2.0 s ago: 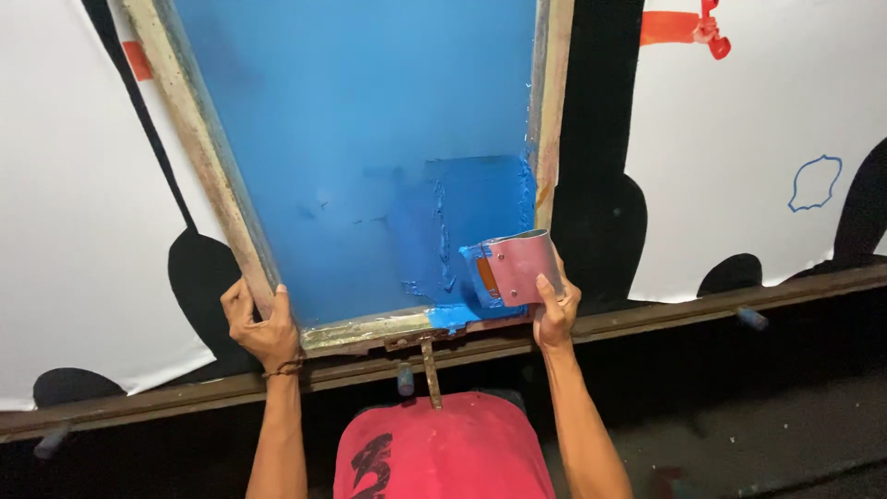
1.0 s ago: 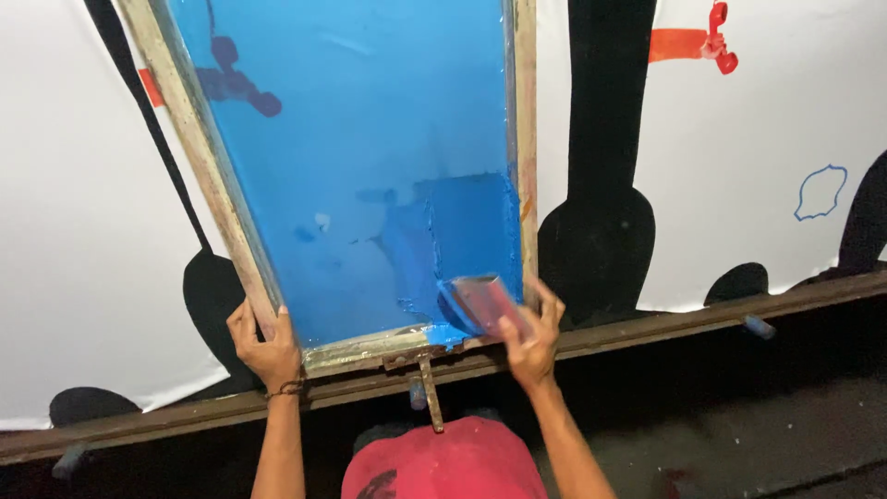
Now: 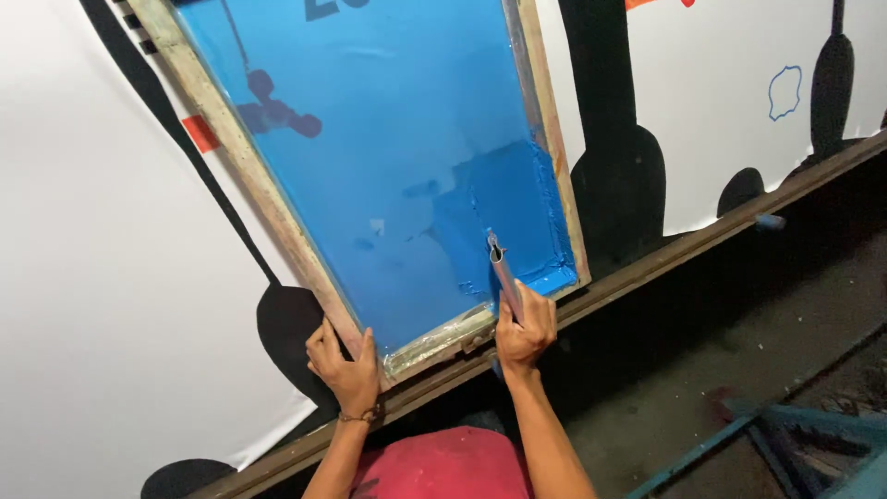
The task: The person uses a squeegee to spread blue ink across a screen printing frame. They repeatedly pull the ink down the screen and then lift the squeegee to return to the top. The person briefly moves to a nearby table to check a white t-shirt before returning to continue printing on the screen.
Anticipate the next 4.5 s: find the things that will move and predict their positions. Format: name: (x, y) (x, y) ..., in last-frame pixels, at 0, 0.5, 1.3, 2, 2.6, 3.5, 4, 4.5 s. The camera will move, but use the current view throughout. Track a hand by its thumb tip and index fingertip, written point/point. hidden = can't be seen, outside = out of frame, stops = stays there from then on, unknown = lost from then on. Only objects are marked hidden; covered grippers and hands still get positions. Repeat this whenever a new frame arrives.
wooden screen printing frame with blue mesh: (385, 139) (380, 143) (390, 143) (409, 142) (415, 143) stops
metal squeegee with orange blade: (504, 274) (486, 272) (492, 279) (560, 245) (575, 213) (566, 223) (535, 201) (560, 272)
left hand: (368, 332)/(327, 318) (369, 332)/(326, 317) (367, 332)/(330, 319) (361, 321)/(327, 317) (357, 314)/(326, 307) (376, 309)/(326, 309) (515, 244)/(524, 218) (544, 304)/(549, 290)
right hand: (504, 293)/(518, 282) (486, 300)/(496, 283) (501, 309)/(506, 286) (579, 252)/(574, 255) (590, 215)/(584, 221) (586, 229)/(582, 215) (561, 205)/(550, 200) (587, 278)/(573, 273)

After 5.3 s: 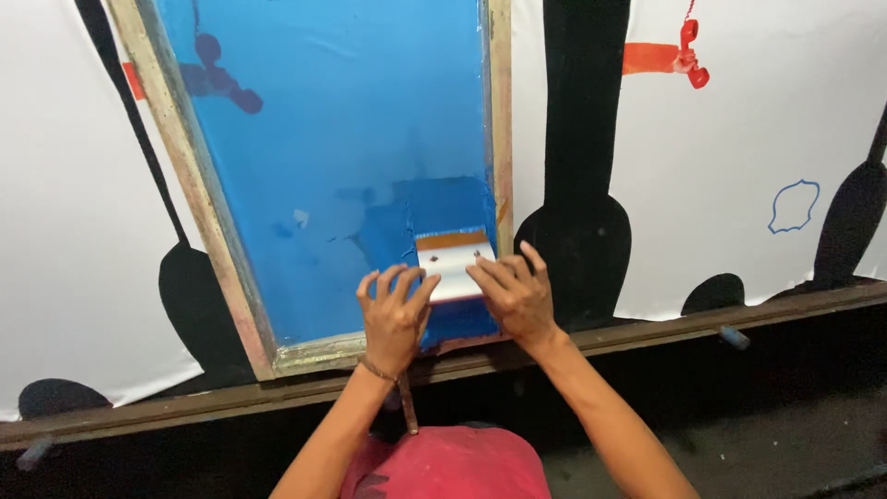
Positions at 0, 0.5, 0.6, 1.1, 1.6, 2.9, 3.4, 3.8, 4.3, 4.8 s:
wooden screen printing frame with blue mesh: (341, 146) (341, 146) (341, 146) (341, 146) (341, 146) (349, 145) (344, 128) (354, 134) (347, 143) (343, 139)
metal squeegee with orange blade: (456, 263) (463, 322) (461, 327) (456, 237) (463, 315) (490, 287) (495, 280) (496, 277) (502, 288) (501, 286)
left hand: (427, 296)/(438, 280) (431, 348)/(445, 334) (432, 354)/(444, 338) (424, 255)/(436, 250) (430, 343)/(444, 329) (261, 302)/(230, 289) (250, 297)/(218, 285) (255, 293)/(229, 289) (259, 303)/(237, 297) (256, 302)/(231, 296)
right hand: (478, 278)/(469, 269) (486, 337)/(474, 324) (487, 342)/(475, 330) (481, 242)/(470, 239) (489, 331)/(476, 318) (502, 297)/(503, 279) (506, 286)/(501, 291) (506, 284)/(501, 290) (514, 291)/(512, 298) (514, 296)/(511, 290)

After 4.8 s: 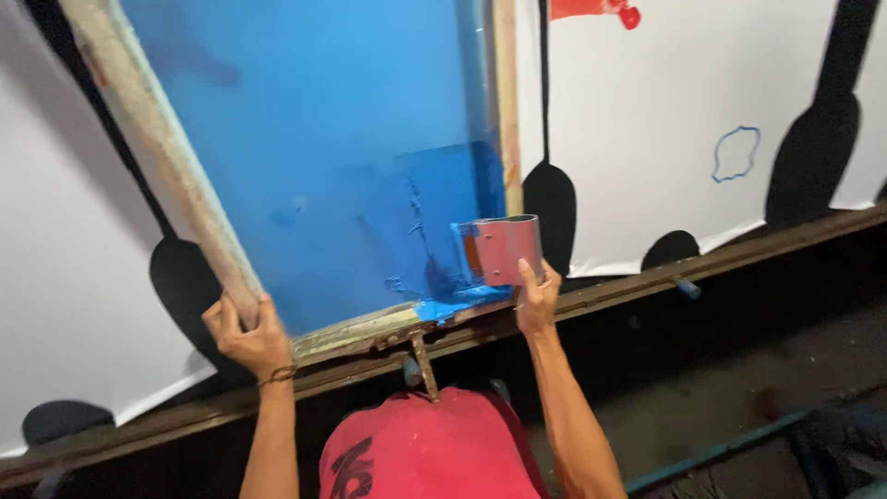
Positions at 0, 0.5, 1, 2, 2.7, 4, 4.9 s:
metal squeegee with orange blade: (503, 251) (497, 255) (497, 246) (490, 251) (489, 254) (499, 249) (467, 239)
left hand: (260, 297)/(234, 293) (265, 300)/(235, 289) (262, 294)/(220, 281) (261, 294)/(226, 282) (259, 296)/(227, 287) (263, 288)/(234, 277) (401, 269)/(381, 239)
right hand: (516, 259)/(513, 253) (515, 260)/(518, 234) (517, 250)/(513, 224) (509, 252)/(504, 231) (507, 254)/(500, 236) (513, 256)/(509, 232) (481, 257)/(485, 240)

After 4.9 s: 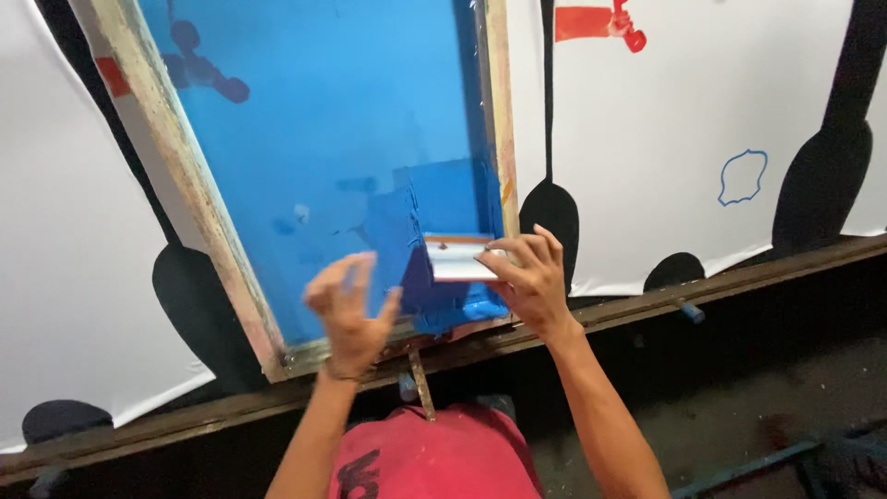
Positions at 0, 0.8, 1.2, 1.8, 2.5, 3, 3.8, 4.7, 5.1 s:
wooden screen printing frame with blue mesh: (333, 136) (333, 136) (333, 136) (333, 136) (333, 136) (333, 136) (335, 130) (349, 129) (342, 131)
metal squeegee with orange blade: (462, 258) (471, 303) (459, 235) (465, 258) (471, 292) (473, 314) (492, 280) stops
left hand: (394, 286)/(374, 256) (447, 334)/(459, 315) (436, 280)/(441, 253) (443, 291)/(448, 271) (451, 331)/(459, 310) (428, 337)/(423, 312) (266, 302)/(236, 296) (195, 350)/(224, 309) (247, 315)/(231, 304)
right hand: (475, 277)/(480, 259) (497, 308)/(486, 303) (478, 245)/(473, 239) (486, 263)/(483, 258) (505, 298)/(487, 292) (496, 327)/(493, 315) (506, 288)/(506, 266) (513, 281)/(510, 270) (514, 284)/(514, 269)

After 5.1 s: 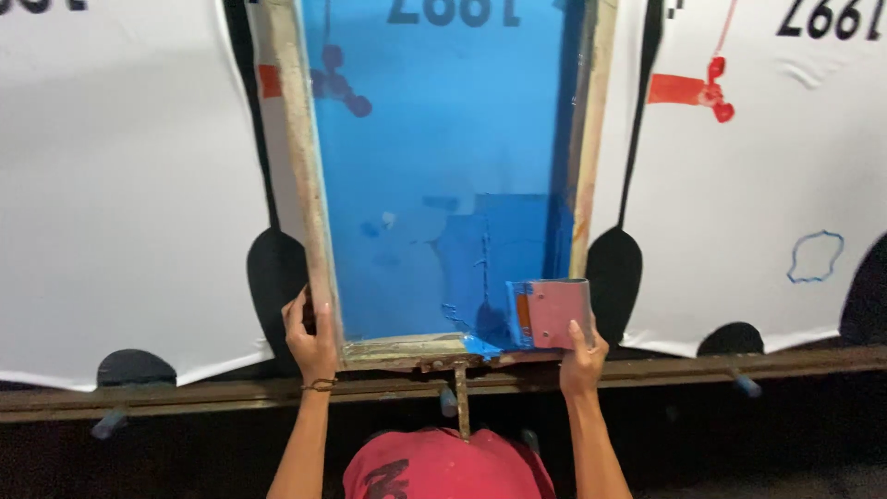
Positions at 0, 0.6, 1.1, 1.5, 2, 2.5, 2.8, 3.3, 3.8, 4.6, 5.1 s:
wooden screen printing frame with blue mesh: (443, 152) (450, 135) (453, 143) (437, 148) (430, 151) (425, 142) (423, 142) (422, 154) (417, 146) stops
metal squeegee with orange blade: (554, 313) (572, 302) (574, 303) (565, 300) (563, 309) (560, 313) (557, 313) (558, 313) (549, 300) stops
left hand: (320, 303)/(306, 291) (336, 292)/(315, 269) (334, 294)/(307, 283) (321, 301)/(305, 293) (320, 306)/(297, 290) (323, 309)/(296, 291) (320, 309)/(307, 321) (323, 310)/(301, 293) (322, 299)/(309, 319) (305, 306)/(297, 292) (302, 306)/(295, 296)
right hand: (572, 320)/(574, 306) (580, 307)/(576, 316) (590, 308)/(585, 316) (582, 307)/(579, 316) (583, 316)/(578, 321) (573, 320)/(573, 313) (575, 323)/(579, 301) (577, 321)/(577, 297) (568, 307)/(568, 287) stops

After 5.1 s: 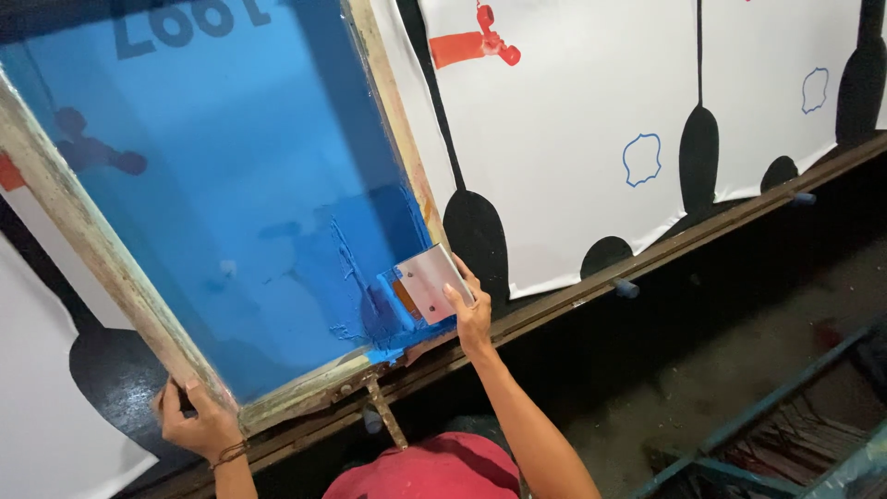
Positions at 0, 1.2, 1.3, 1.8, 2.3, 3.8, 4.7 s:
wooden screen printing frame with blue mesh: (233, 177) (254, 188) (254, 189) (250, 192) (240, 187) stops
metal squeegee with orange blade: (431, 286) (430, 291) (427, 292) (432, 289) (383, 258) (410, 328) (412, 324)
left hand: (187, 383)/(177, 376) (203, 369)/(176, 365) (206, 370)/(179, 364) (208, 367)/(159, 361) (374, 292)/(366, 272) (400, 361)/(400, 338) (406, 355)/(400, 337)
right hand: (446, 285)/(445, 264) (442, 287)/(436, 274) (437, 288)/(432, 285) (445, 289)/(439, 288) (403, 265)/(396, 258) (441, 328)/(424, 323) (437, 320)/(430, 317)

